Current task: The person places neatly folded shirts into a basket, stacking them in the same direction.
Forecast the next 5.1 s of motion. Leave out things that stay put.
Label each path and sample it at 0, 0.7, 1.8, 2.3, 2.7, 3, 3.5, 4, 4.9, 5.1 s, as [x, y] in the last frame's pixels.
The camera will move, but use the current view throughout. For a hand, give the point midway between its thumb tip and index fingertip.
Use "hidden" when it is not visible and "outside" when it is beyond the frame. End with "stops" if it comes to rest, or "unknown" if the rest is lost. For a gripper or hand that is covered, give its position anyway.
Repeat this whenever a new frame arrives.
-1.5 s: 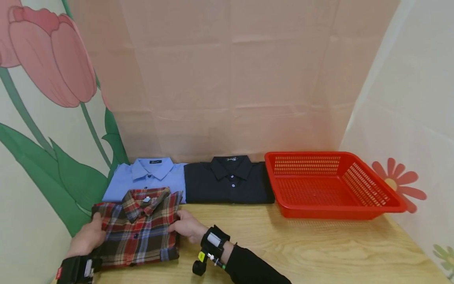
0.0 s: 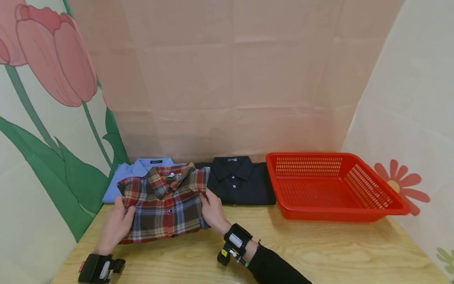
red plaid folded shirt: [166, 204] [184, 199] [220, 188] [232, 184] [249, 176] [265, 170] [280, 166] [280, 166] [303, 173] [302, 174]
left hand: [141, 201] [159, 192] [200, 181] [215, 176] [231, 171] [248, 171] [262, 171] [262, 172] [286, 184] [286, 185]
right hand: [211, 194] [223, 190] [267, 185] [278, 179] [297, 171] [313, 167] [330, 164] [331, 164] [357, 167] [359, 167]

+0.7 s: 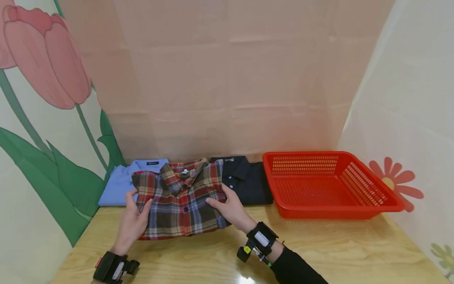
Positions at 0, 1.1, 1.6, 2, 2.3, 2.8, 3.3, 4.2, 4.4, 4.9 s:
red plaid folded shirt: [182, 200] [217, 189] [230, 184] [246, 176] [263, 170] [277, 166] [276, 166] [300, 172] [299, 174] [302, 180]
left hand: [156, 194] [197, 182] [212, 176] [228, 171] [245, 171] [259, 171] [260, 171] [283, 183] stops
right hand: [220, 190] [264, 184] [275, 178] [293, 170] [310, 166] [326, 163] [326, 163] [353, 165] [354, 165] [355, 168]

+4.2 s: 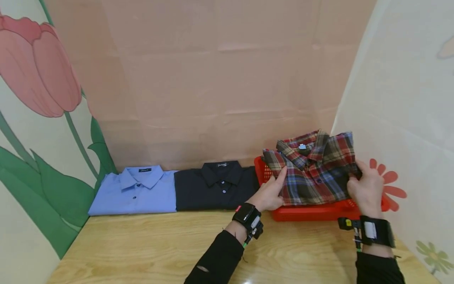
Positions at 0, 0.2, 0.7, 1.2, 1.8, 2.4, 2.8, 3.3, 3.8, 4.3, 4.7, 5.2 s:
red plaid folded shirt: [312, 171] [311, 173] [314, 178] [312, 180] [312, 183] stops
left hand: [296, 182] [296, 183] [297, 184] [298, 184] [299, 187] [299, 186] [296, 194] [295, 194] [300, 191] [298, 185] [290, 185] [274, 186]
right hand: [364, 166] [366, 166] [367, 169] [361, 172] [360, 176] [362, 178] [363, 175] [350, 175] [346, 171] [340, 172] [334, 173] [326, 175]

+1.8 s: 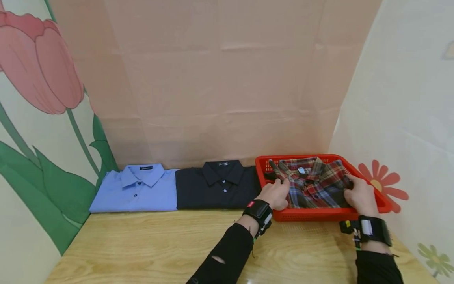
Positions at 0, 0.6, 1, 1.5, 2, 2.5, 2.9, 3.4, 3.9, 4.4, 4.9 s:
left hand: [300, 190] [300, 189] [298, 197] [297, 197] [302, 193] [300, 187] [293, 186] [278, 187] [258, 184] [242, 184] [228, 188]
right hand: [358, 182] [360, 184] [361, 182] [349, 181] [345, 177] [340, 178] [334, 179] [326, 180] [320, 181] [311, 182] [300, 182]

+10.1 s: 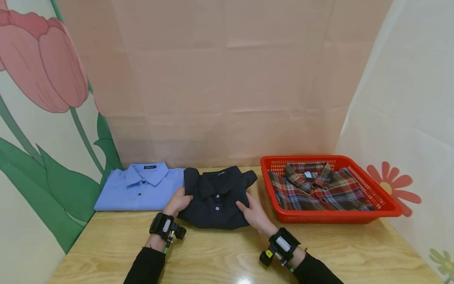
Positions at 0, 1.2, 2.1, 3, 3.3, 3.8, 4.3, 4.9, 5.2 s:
black folded polo shirt: [217, 200] [227, 183] [246, 179] [272, 173] [281, 173] [300, 173] [313, 174] [322, 176] [323, 179]
left hand: [203, 193] [207, 177] [226, 174] [249, 168] [259, 167] [279, 170] [290, 175] [299, 177] [301, 179]
right hand: [248, 195] [263, 179] [286, 173] [314, 167] [324, 167] [343, 166] [357, 166] [368, 171] [368, 174]

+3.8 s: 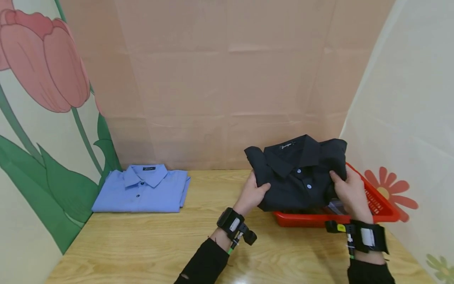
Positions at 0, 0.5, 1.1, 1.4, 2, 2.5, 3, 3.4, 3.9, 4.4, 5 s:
black folded polo shirt: [299, 176] [311, 177] [321, 180] [322, 182] [321, 187] [322, 189] stops
left hand: [278, 173] [289, 178] [297, 180] [300, 182] [297, 181] [294, 181] [298, 183] [293, 186] [303, 193] [310, 201] [309, 201]
right hand: [341, 169] [355, 170] [366, 175] [366, 178] [364, 184] [367, 187] [374, 189] [380, 189] [377, 184] [355, 192] [357, 188]

